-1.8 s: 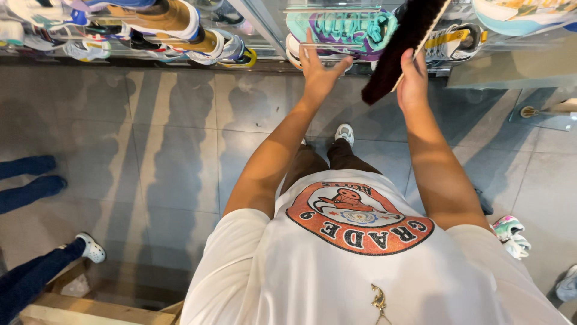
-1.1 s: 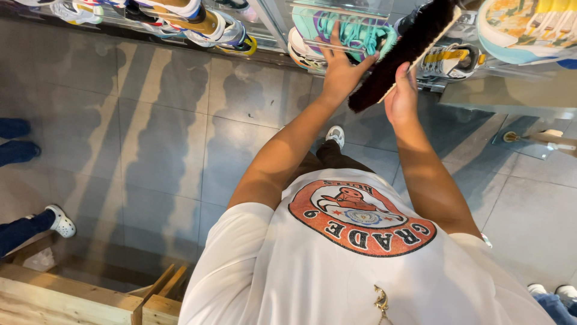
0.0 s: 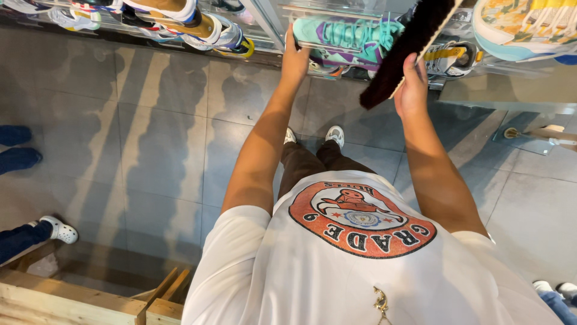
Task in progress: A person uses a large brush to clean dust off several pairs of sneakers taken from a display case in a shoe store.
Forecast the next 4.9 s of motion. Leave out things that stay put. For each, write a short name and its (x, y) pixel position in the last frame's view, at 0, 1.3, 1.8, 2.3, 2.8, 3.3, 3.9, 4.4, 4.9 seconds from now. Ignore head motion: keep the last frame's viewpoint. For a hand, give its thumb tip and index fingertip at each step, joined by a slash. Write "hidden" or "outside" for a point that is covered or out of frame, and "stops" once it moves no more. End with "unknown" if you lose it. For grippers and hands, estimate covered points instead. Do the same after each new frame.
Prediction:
teal and purple sneaker: (347, 40) (243, 124) (157, 129) (107, 123) (130, 114) (141, 110) (199, 101) (170, 121) (203, 131)
large brush with dark bristles and cream handle: (410, 51) (363, 133) (126, 143) (178, 130) (163, 136) (236, 120) (192, 151) (306, 112) (266, 137)
left hand: (315, 35)/(292, 13) (201, 149)/(210, 119) (126, 143)/(129, 120) (71, 143)/(73, 132) (97, 135)/(103, 123) (105, 132)/(108, 121) (185, 130)/(196, 111) (101, 140)/(132, 105) (148, 130)/(178, 103)
right hand: (415, 49)/(414, 33) (365, 152)/(349, 134) (150, 176)/(170, 145) (199, 143)/(201, 129) (177, 172)/(200, 136) (248, 135)/(260, 118) (219, 160)/(223, 140) (316, 133)/(328, 119) (279, 145)/(284, 126)

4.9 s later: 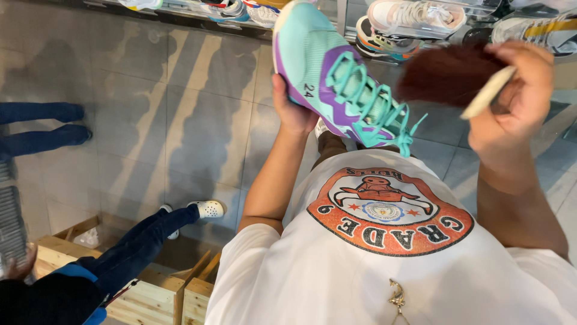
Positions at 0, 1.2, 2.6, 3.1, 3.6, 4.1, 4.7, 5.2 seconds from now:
teal and purple sneaker: (335, 86) (343, 104) (288, 93) (292, 86) (301, 66) (315, 62) (296, 53) (302, 43)
large brush with dark bristles and cream handle: (458, 78) (406, 40) (412, 94) (403, 93) (431, 81) (388, 93) (373, 85) (364, 89)
left hand: (277, 83)/(306, 58) (286, 95)/(323, 69) (235, 74)/(297, 42) (239, 68)/(294, 40) (244, 70)/(276, 44) (259, 61)/(280, 44) (242, 66)/(246, 56) (253, 54)/(249, 55)
right hand: (472, 87)/(502, 59) (427, 70)/(455, 24) (429, 118)/(438, 69) (418, 114)/(427, 69) (437, 108)/(477, 61) (415, 104)/(416, 82) (403, 97)/(398, 76) (399, 101)/(390, 84)

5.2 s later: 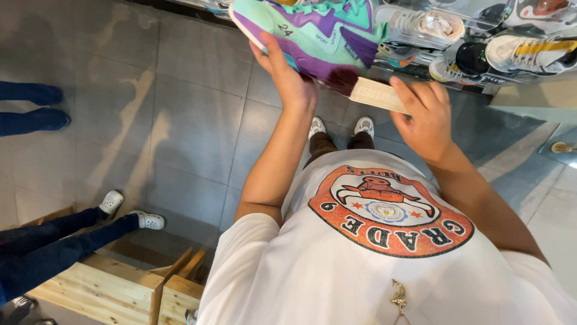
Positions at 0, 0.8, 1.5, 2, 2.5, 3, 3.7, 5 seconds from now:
teal and purple sneaker: (311, 36) (350, 75) (349, 92) (328, 84) (331, 72) (316, 64) (318, 45) (364, 79)
large brush with dark bristles and cream handle: (368, 89) (395, 55) (393, 87) (433, 53) (419, 70) (403, 99) (374, 104) (440, 67)
left hand: (263, 42)/(254, 44) (328, 72)/(312, 20) (306, 90)/(335, 45) (273, 48)/(353, 29) (293, 42)/(363, 33) (273, 40)/(336, 20) (268, 44)/(297, 22) (340, 114)/(337, 56)
right hand: (401, 104)/(394, 85) (447, 55)/(431, 34) (441, 85)/(440, 62) (438, 89)/(492, 37) (426, 94)/(463, 39) (424, 114)/(436, 70) (398, 128)/(399, 113) (389, 80)/(373, 59)

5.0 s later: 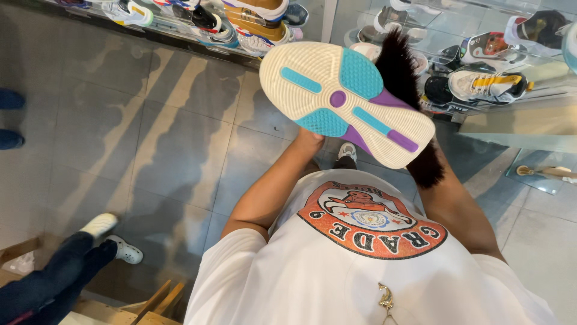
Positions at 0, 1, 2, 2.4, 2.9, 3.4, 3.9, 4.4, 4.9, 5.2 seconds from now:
teal and purple sneaker: (344, 104) (332, 100) (319, 95) (318, 89) (323, 94) (311, 98) (314, 83) (308, 76) (275, 73) (285, 82)
large brush with dark bristles and cream handle: (408, 95) (412, 99) (390, 105) (375, 114) (379, 99) (379, 96) (353, 106) (375, 87) (385, 107) (376, 124)
left hand: (324, 135)/(320, 84) (339, 134)/(318, 85) (324, 138)/(308, 82) (320, 127)/(306, 73) (314, 126)/(304, 72) (291, 126)/(290, 76) (315, 118)/(294, 74) (324, 101)/(279, 70) (268, 90)/(246, 69) (267, 107)/(259, 73)
right hand: (366, 105)/(352, 87) (416, 111)/(437, 77) (396, 126)/(407, 100) (390, 138)/(402, 108) (398, 127)/(414, 98) (396, 125)/(403, 98) (379, 138)/(379, 113) (392, 124)/(394, 95) (394, 133)/(400, 103) (386, 135)/(383, 111)

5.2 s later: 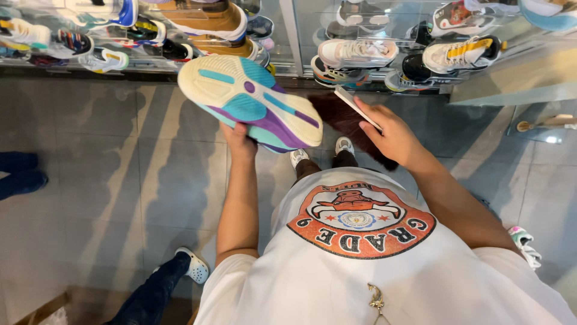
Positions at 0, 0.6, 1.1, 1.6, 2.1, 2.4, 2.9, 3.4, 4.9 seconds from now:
teal and purple sneaker: (252, 102) (256, 108) (251, 142) (258, 142) (261, 134) (261, 136) (267, 136) (273, 128) (391, 123)
large brush with dark bristles and cream handle: (352, 122) (397, 78) (379, 26) (372, 46) (385, 19) (378, 53) (385, 15) (377, 89) (435, 159)
left hand: (240, 130)/(226, 98) (220, 116)/(243, 96) (226, 149)/(235, 131) (237, 148)/(246, 132) (240, 136)/(251, 123) (240, 136)/(251, 124) (243, 135)/(256, 123) (249, 120)/(265, 118) (361, 84)/(347, 89)
right hand: (363, 131)/(355, 108) (391, 89)/(391, 72) (376, 25)/(364, 15) (371, 53)/(357, 40) (381, 33)/(370, 10) (376, 63)/(365, 47) (365, 26)/outside (370, 98)/(360, 81) (436, 122)/(408, 123)

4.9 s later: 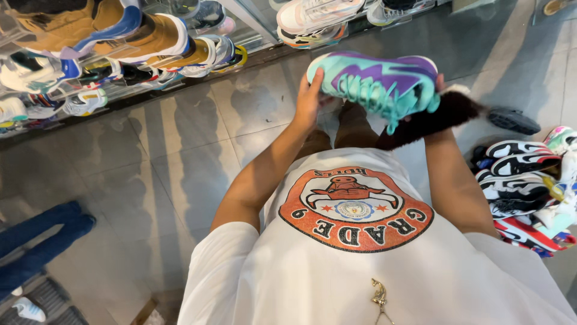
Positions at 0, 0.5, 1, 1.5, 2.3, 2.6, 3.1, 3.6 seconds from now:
teal and purple sneaker: (377, 85) (382, 22) outside outside outside outside (328, 0) (328, 0)
large brush with dark bristles and cream handle: (435, 117) (444, 45) (423, 4) outside outside (405, 1) (406, 46) (371, 81)
left hand: (323, 65)/(314, 68) (333, 14)/(332, 24) outside outside outside outside (277, 23)/(282, 28) (280, 66)/(280, 67)
right hand: (425, 75)/(394, 83) (443, 9)/(394, 32) outside outside outside outside (402, 6)/(378, 22) (361, 56)/(379, 27)

